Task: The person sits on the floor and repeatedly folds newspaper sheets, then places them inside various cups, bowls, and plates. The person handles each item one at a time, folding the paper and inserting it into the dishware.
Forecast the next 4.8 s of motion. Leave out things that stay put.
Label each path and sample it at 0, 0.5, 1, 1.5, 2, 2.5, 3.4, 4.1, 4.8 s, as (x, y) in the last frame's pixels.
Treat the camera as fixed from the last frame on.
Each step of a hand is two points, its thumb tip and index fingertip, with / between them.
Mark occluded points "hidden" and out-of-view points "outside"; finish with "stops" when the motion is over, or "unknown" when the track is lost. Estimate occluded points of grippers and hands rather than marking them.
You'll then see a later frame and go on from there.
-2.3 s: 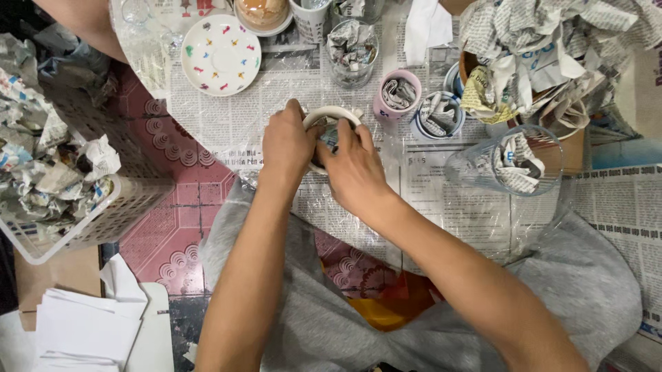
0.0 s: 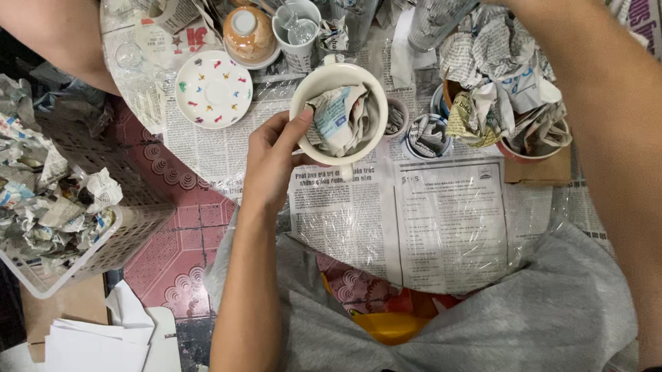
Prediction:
cream two-handled cup stuffed with newspaper: (338, 114) (345, 108) (345, 97) (387, 62) (403, 62) (405, 57) (395, 73) (392, 68) hidden
tall clear glass stuffed with newspaper: hidden (431, 34) (462, 15) stops
small pink cup stuffed with newspaper: (395, 119) (395, 119) (395, 119) (395, 119) (393, 128) (390, 125) (375, 121) stops
left hand: (304, 110)/(315, 117) (315, 114)/(319, 112) (318, 109)/(315, 109) (340, 109)/(348, 105) (380, 153)/(388, 133) (378, 147)/(382, 133) (370, 145)/(369, 134) (345, 139)/(342, 132) (340, 148)/(329, 140)

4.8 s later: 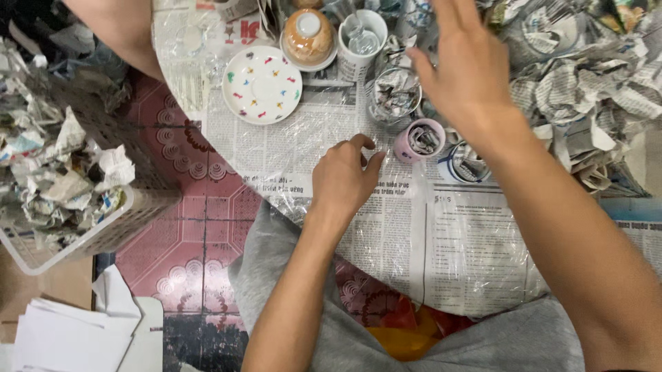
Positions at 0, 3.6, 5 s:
left hand: (381, 156)/(369, 147) (394, 146)/(412, 136) (334, 128)/(339, 124)

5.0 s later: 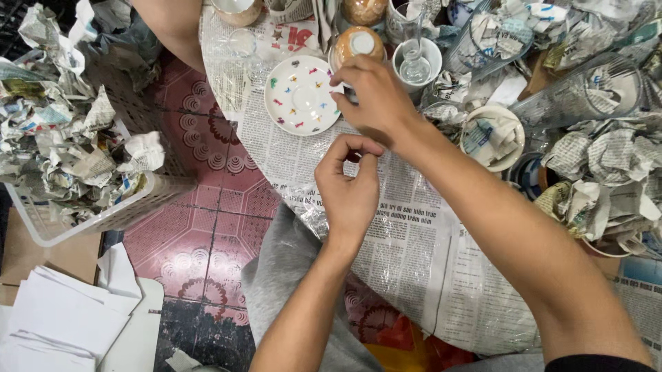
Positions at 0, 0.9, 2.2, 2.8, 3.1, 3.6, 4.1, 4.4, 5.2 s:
saucer with colorful pattern: (303, 95) (303, 95) (326, 112) (358, 130) (358, 136) (350, 135) (350, 131) (350, 130) (353, 137)
stack of small white saucers: hidden hidden (311, 79) (311, 79) (311, 79) (301, 83) (298, 81) (289, 81) (349, 130)
left hand: (370, 152)/(377, 150) (338, 134)/(303, 105) (358, 138)/(356, 129) (384, 169)/(374, 150) (347, 164)/(325, 139) (297, 82)/(257, 74) (289, 84)/(285, 95) (281, 87)/(285, 96) (339, 127)/(336, 136)
right hand: (337, 96)/(337, 83) (348, 120)/(349, 80) (365, 162)/(360, 135) (384, 165)/(386, 146) (365, 179)/(360, 153) (328, 180)/(336, 151) (327, 176)/(337, 150) (330, 176)/(340, 149) (356, 163)/(387, 129)

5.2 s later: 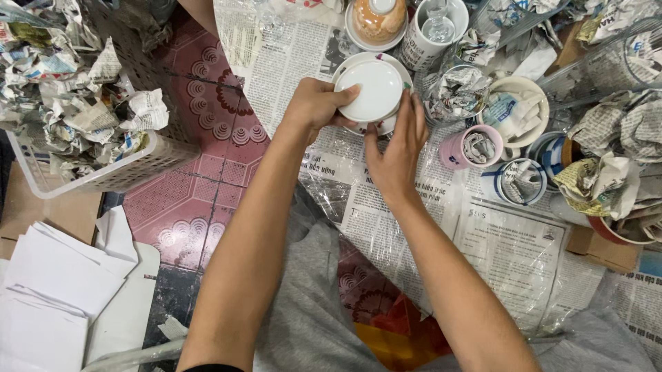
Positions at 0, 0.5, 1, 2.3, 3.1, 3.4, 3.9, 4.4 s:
stack of small white saucers: (369, 89) (374, 88) (378, 83) (378, 73) stops
small clear stemmed glass: hidden hidden hidden outside (418, 64) (426, 84) (425, 116) (428, 109)
left hand: (358, 87)/(354, 100) (359, 83)/(356, 96) (369, 81)/(353, 98) (307, 10)/outside (430, 83)/(419, 56) (426, 104)/(422, 71) (420, 135)/(426, 107) (416, 125)/(419, 90)
right hand: (372, 128)/(409, 92) (368, 126)/(391, 100) (368, 123)/(397, 91) (376, 118)/(388, 100) (395, 140)/(435, 102) (397, 140)/(429, 107) (390, 163)/(440, 125) (384, 167)/(435, 127)

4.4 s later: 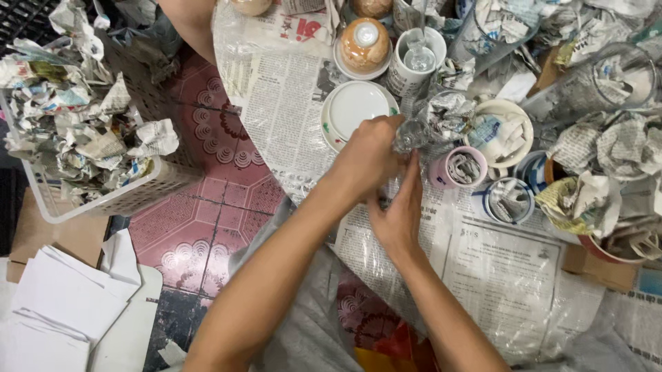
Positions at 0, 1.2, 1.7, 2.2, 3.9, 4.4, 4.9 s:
mug with long newspaper wad sticking out: hidden (316, 23) (383, 16) (442, 9) (424, 6) stops
left hand: (398, 152)/(400, 120) (309, 29)/outside unknown
right hand: (371, 191)/(418, 154) (373, 185)/(412, 150) (373, 186)/(413, 149) (373, 185)/(411, 148) (371, 183)/(395, 153) stops

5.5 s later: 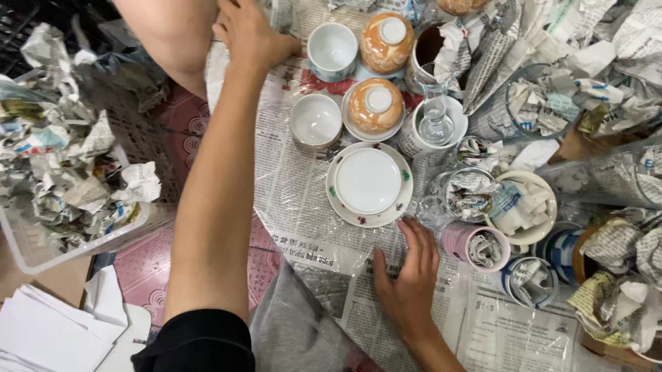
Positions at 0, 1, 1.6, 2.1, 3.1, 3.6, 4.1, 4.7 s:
round newspaper-wrapped bundle: (277, 17) (396, 273) (396, 286) (395, 278) (438, 289) (445, 311) (467, 322) (502, 341)
newspaper-wrapped cup with red print: hidden hidden hidden outside (383, 251) (377, 259) (360, 249) (363, 269)
left hand: (297, 46)/outside (391, 322)/(394, 242) outside outside (375, 300)/(384, 266) (371, 296)/(381, 279) (359, 296)/(372, 259) (490, 352)/(457, 303)
right hand: (379, 251)/(404, 223) (394, 272)/(392, 253) (416, 277)/(421, 253) (409, 273)/(414, 255) (439, 279)/(438, 257) (467, 308)/(461, 287) (492, 320)/(485, 294) (514, 351)/(513, 317)

